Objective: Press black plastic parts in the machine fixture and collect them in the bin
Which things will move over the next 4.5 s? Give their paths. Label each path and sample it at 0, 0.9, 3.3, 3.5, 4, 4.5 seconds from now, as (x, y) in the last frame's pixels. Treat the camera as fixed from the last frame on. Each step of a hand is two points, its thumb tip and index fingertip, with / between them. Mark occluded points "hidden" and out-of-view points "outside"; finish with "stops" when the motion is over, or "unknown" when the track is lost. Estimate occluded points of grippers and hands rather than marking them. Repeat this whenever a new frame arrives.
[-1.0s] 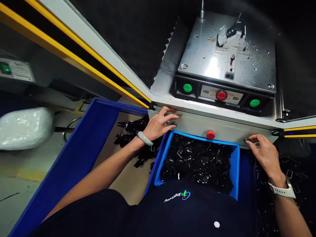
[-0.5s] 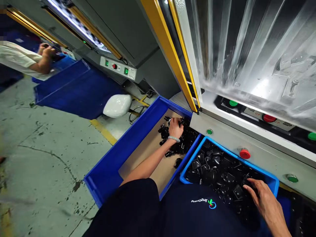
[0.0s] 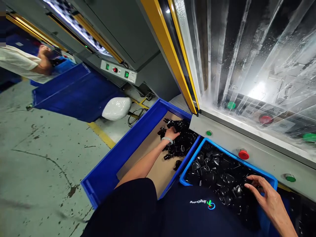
black plastic housing: hidden (233, 151) (300, 61) (293, 63) (293, 63) hidden
left hand: (179, 132)/(175, 131) (230, 160)/(230, 140) (303, 58)/(298, 59) (277, 75)/(281, 74) (210, 133)/(217, 128) (181, 123)/(181, 120)
right hand: (247, 185)/(247, 179) (243, 152)/(240, 155) (276, 186)/(271, 178) (287, 178)/(284, 171) (294, 177)/(293, 179) (245, 173)/(242, 168)

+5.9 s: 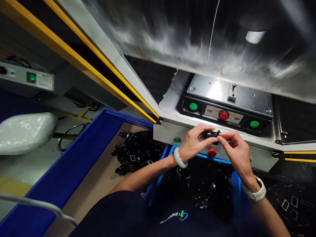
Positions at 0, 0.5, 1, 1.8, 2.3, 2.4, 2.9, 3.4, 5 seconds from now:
black plastic housing: (212, 135) (223, 68) (236, 65) (236, 65) (236, 65) (236, 65) hidden hidden (254, 99)
left hand: (216, 139)/(215, 132) (225, 60)/(223, 62) (221, 80)/(221, 72) (158, 131)/(158, 129) (182, 141)/(185, 132) (180, 140)/(185, 132) (151, 134)/(149, 130) (136, 141)/(133, 140) (235, 50)/(232, 55)
right hand: (219, 138)/(220, 137) (234, 58)/(245, 56) (276, 190)/(277, 171) (233, 172)/(232, 165) unknown

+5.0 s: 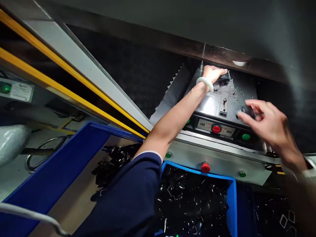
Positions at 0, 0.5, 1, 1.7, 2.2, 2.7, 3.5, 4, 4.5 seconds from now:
black plastic housing: (224, 79) (228, 82) (231, 82) (225, 86) stops
black plastic housing: hidden hidden hidden hidden hidden hidden (185, 167) (198, 168) (206, 149)
small black plastic cover: hidden hidden hidden hidden hidden hidden hidden (211, 181) (211, 150)
left hand: (224, 69)/(222, 74) (209, 93)/(213, 89) (223, 87)/(233, 82) (169, 155)/(175, 147) (122, 152)/(117, 149) unknown
right hand: (239, 114)/(245, 104) (248, 189)/(246, 177) (243, 187)/(240, 180) (244, 175)/(245, 174) (227, 209)/(220, 200) (221, 205)/(220, 196) (195, 187)/(190, 182) (210, 186)/(213, 182) (214, 150)/(215, 150)

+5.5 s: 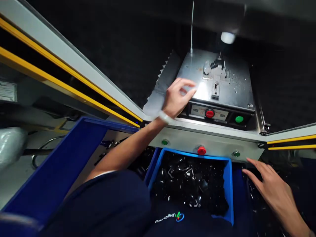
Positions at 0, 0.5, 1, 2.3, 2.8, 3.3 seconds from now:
black plastic housing: hidden hidden hidden (192, 136) (197, 60) (217, 58)
left hand: (197, 90)/(198, 87) (165, 141)/(171, 134) (122, 142)/(117, 141) (195, 134)/(196, 134) (202, 57)/(200, 61) (215, 63)/(212, 57)
right hand: (246, 172)/(248, 159) (239, 152)/(241, 153) (212, 183)/(209, 176) (199, 139)/(202, 137) unknown

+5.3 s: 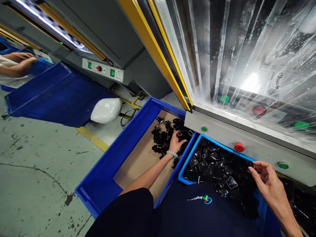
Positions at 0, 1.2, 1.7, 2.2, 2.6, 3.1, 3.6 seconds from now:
black plastic housing: hidden (242, 132) (269, 56) (290, 50) (287, 53) hidden hidden
left hand: (188, 138)/(182, 130) (250, 138)/(249, 132) (272, 50)/(266, 53) (274, 61)/(276, 50) (208, 130)/(210, 125) (184, 124)/(185, 122) (183, 137)/(181, 135)
right hand: (250, 169)/(252, 163) (251, 135)/(250, 136) (285, 44)/(300, 36) outside (286, 166)/(283, 165) (263, 177)/(252, 171) (252, 178)/(251, 174)

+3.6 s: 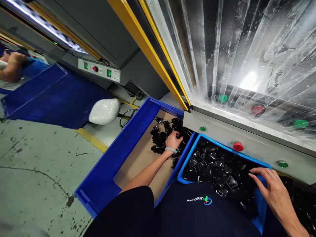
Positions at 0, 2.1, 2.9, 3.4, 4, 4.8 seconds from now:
black plastic housing: (178, 136) (285, 47) stops
black plastic housing: hidden hidden hidden hidden (197, 133) (245, 130)
small black plastic cover: hidden hidden hidden hidden (242, 158) (253, 130)
left hand: (182, 137)/(180, 135) (270, 57)/(269, 47) (200, 126)/(203, 121) (181, 134)/(183, 133) (188, 135)/(189, 131) (251, 134)/(249, 127)

